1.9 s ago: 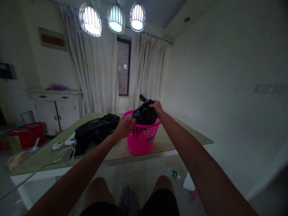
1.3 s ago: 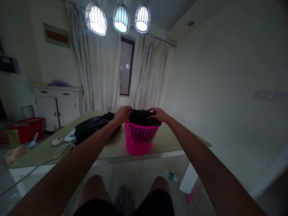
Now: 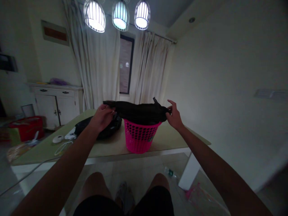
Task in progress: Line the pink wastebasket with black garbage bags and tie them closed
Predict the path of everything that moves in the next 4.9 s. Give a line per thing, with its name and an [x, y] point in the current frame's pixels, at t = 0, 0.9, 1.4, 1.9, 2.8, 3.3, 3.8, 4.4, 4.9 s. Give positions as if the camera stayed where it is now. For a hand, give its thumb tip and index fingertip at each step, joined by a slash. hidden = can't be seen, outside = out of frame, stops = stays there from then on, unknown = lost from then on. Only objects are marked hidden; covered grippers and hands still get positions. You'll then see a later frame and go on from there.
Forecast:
black garbage bag: [140, 113] [139, 125] [142, 130] [140, 128] [140, 128] [139, 128] [138, 134] stops
pink plastic wastebasket: [140, 135] [140, 135] [140, 135] [140, 135] [138, 149] [136, 149] hidden hidden hidden
left hand: [116, 111]/[113, 106] [118, 127]/[120, 123] [119, 141]/[118, 119] [125, 136]/[122, 116] unknown
right hand: [167, 114]/[167, 102] [160, 126]/[161, 123] [172, 119]/[170, 115] [157, 122]/[156, 116] [150, 127]/[148, 126] [151, 133]/[149, 132] [151, 142]/[150, 144] stops

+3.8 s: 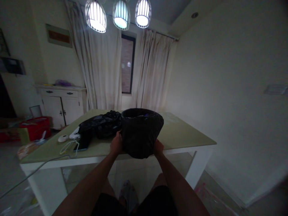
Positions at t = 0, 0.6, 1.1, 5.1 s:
left hand: [121, 135]/[121, 132] [127, 143]/[123, 135] [127, 145]/[124, 136] [137, 169]/[138, 179]
right hand: [153, 141]/[152, 142] [152, 142]/[151, 142] [151, 142]/[151, 142] [152, 160]/[147, 163]

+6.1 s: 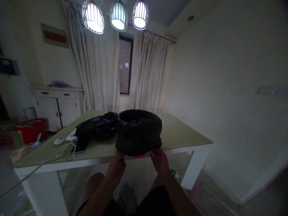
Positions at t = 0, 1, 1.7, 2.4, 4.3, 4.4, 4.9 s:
black garbage bag: [139, 133] [139, 121] [139, 107] [143, 111] [147, 114] [144, 114] [144, 114]
pink plastic wastebasket: [139, 156] [135, 143] [146, 137] [144, 134] stops
left hand: [126, 153]/[123, 153] [134, 130]/[130, 127] [146, 122]/[145, 122] [125, 107]/[123, 105] [138, 98]/[143, 105] [142, 102]/[141, 101] [139, 102]/[141, 103]

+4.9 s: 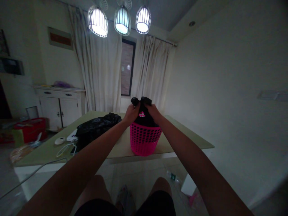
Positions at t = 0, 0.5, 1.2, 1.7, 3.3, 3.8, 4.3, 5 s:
black garbage bag: [144, 116] [146, 119] [142, 117] [138, 117] hidden [168, 134] [167, 136] [167, 136]
black garbage bag: [98, 127] [98, 127] [98, 127] [98, 127] [99, 128] [104, 124] [101, 107] [141, 108]
left hand: [141, 104]/[142, 105] [140, 114]/[145, 108] [143, 106]/[142, 108] [142, 105]/[142, 106] [108, 125]/[105, 118] [91, 109]/[94, 112] [114, 66]/[111, 78] [156, 97]/[154, 97]
right hand: [142, 104]/[141, 108] [142, 113]/[142, 115] [146, 116]/[145, 106] [142, 113]/[139, 111] unknown

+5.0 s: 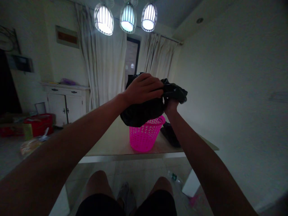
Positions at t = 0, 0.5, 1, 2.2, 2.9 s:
black garbage bag: [146, 106] [150, 109] [148, 117] [141, 123] [142, 127]
left hand: [161, 95]/[159, 95] [139, 104]/[139, 105] [132, 131]/[135, 129] [125, 114]/[129, 117] [126, 130]/[127, 132]
right hand: [173, 90]/[169, 87] [165, 103]/[162, 102] [166, 121]/[168, 111] [151, 135]/[150, 130] [152, 138]/[151, 131]

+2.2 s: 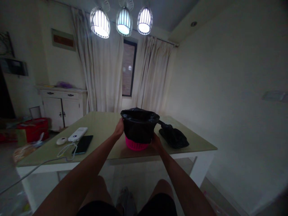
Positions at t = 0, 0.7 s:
left hand: [123, 116]/[127, 119] [124, 133]/[126, 135]

